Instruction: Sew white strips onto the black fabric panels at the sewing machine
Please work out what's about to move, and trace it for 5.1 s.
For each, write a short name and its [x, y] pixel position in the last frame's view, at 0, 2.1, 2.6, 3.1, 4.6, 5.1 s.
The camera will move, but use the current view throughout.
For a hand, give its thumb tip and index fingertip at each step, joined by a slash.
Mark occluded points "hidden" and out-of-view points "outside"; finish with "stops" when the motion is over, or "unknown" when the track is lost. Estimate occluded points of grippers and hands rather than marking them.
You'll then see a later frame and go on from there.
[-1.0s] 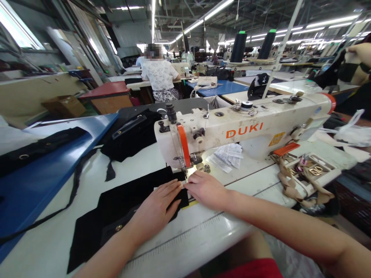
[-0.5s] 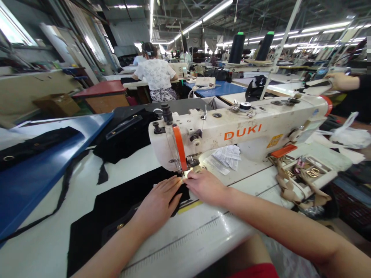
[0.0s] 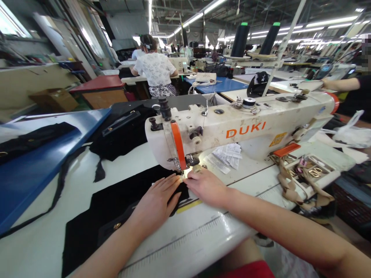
black fabric panel with gold hardware: [121, 212] [122, 122] [118, 130] stops
white label strip: hidden hidden hidden hidden [214, 157] [203, 185]
left hand: [180, 195]/[183, 181] [131, 145]/[128, 137] outside unknown
right hand: [186, 185]/[187, 186] [185, 199]/[181, 206] [185, 207]/[180, 215] [185, 205]/[180, 211] [226, 163]/[224, 166] [222, 185]/[221, 191]

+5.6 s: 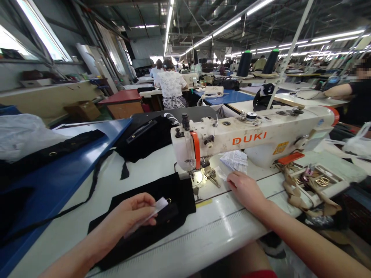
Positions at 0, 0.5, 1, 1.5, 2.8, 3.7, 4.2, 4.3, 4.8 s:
black fabric panel with gold hardware: [142, 216] [142, 216] [142, 216] [140, 216] [143, 213] [150, 201] [151, 195] [151, 194] [134, 220]
white label strip: [148, 215] [177, 201] [183, 194] [182, 192] [181, 191] [184, 181] [182, 177] [182, 177] [174, 193]
left hand: [160, 205]/[156, 210] [186, 195]/[183, 201] [183, 203]/[191, 197] [184, 194]/[189, 194] [189, 206]/[191, 193] [192, 194]/[194, 182] [191, 189]/[193, 178] [191, 186]/[192, 177] [179, 207]/[182, 187]
right hand: [230, 181]/[229, 186] [203, 194]/[200, 193] [185, 192]/[189, 196] [195, 221]/[190, 214] [196, 195]/[196, 196] [199, 186]/[198, 186] [199, 186]/[199, 186] [198, 186]/[199, 186] [201, 189]/[199, 191]

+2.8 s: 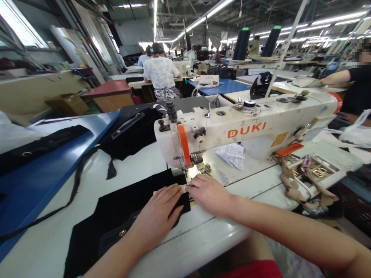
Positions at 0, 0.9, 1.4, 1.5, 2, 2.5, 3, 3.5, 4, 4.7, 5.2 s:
black fabric panel with gold hardware: [128, 219] [135, 205] [136, 199] [136, 198] [113, 231] [74, 193] [133, 128] [127, 132] stops
black fabric panel with gold hardware: hidden hidden hidden hidden hidden hidden outside hidden hidden [114, 212] hidden
white label strip: [173, 190] [176, 178] [174, 174] [174, 174] [165, 193] hidden hidden hidden hidden hidden hidden
left hand: [181, 205]/[184, 191] [185, 192]/[187, 179] [184, 186]/[187, 175] [184, 184]/[186, 173] [171, 207]/[173, 185] [52, 206]/[62, 194] [138, 130]/[127, 119] outside outside [109, 235]/[136, 212] unknown
right hand: [190, 193]/[190, 193] [193, 183]/[191, 182] [192, 183]/[192, 183] [192, 183]/[193, 183] [194, 186]/[192, 188] [192, 196]/[187, 201] [192, 193]/[187, 198] [192, 201]/[188, 207] [192, 200]/[187, 206] [230, 184]/[222, 183] [224, 181]/[223, 180]

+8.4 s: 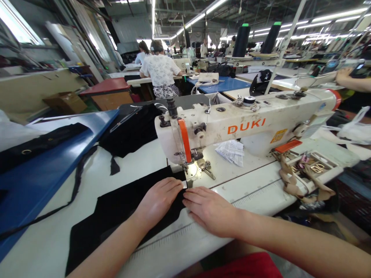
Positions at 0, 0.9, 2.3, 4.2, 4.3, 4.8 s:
black fabric panel with gold hardware: [126, 214] [128, 217] [134, 199] hidden [123, 122] [124, 130]
white label strip: [176, 186] [173, 187] [174, 174] hidden hidden hidden
left hand: [178, 191]/[185, 188] [182, 196]/[187, 188] [185, 187]/[188, 175] unknown
right hand: [187, 216]/[182, 206] [190, 191]/[188, 189] [191, 181]/[191, 181] [190, 190]/[187, 196] [190, 191]/[186, 197] [190, 197]/[183, 202]

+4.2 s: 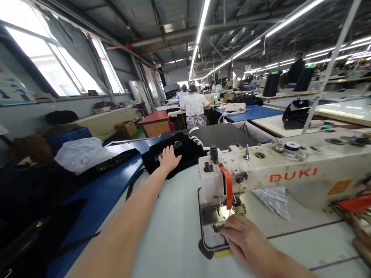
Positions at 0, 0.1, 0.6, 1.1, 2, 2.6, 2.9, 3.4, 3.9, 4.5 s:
black fabric panel with gold hardware: [38, 241] [38, 241] outside outside outside [146, 256] [153, 248] [163, 249] [165, 247] [165, 257]
white label strip: hidden hidden hidden hidden hidden hidden hidden hidden [263, 190] [253, 222]
right hand: [227, 235]/[223, 242] [228, 237]/[222, 244] [228, 245]/[220, 250] [229, 245]/[221, 250] [230, 244]/[223, 251] [228, 241]/[223, 245] [230, 239]/[225, 242] [269, 190]/[266, 186] [267, 189]/[266, 193] [254, 223]/[250, 226]

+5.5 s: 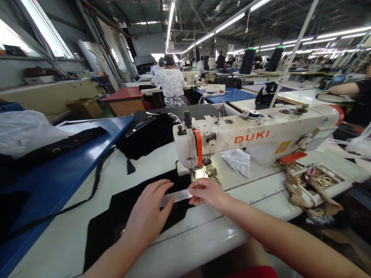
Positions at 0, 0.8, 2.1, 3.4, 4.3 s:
black fabric panel with gold hardware: [138, 216] [140, 213] [140, 213] [148, 198] [141, 202]
white label strip: [176, 197] [178, 187] [179, 188] [184, 178] [177, 180]
left hand: [175, 196]/[176, 188] [184, 190]/[189, 191] [186, 197]/[191, 190] [194, 191]/[196, 179] [188, 193]/[190, 180]
right hand: [184, 191]/[187, 192] [195, 213]/[191, 209] [195, 195]/[195, 194] [199, 184]/[198, 184] [201, 184]/[200, 185]

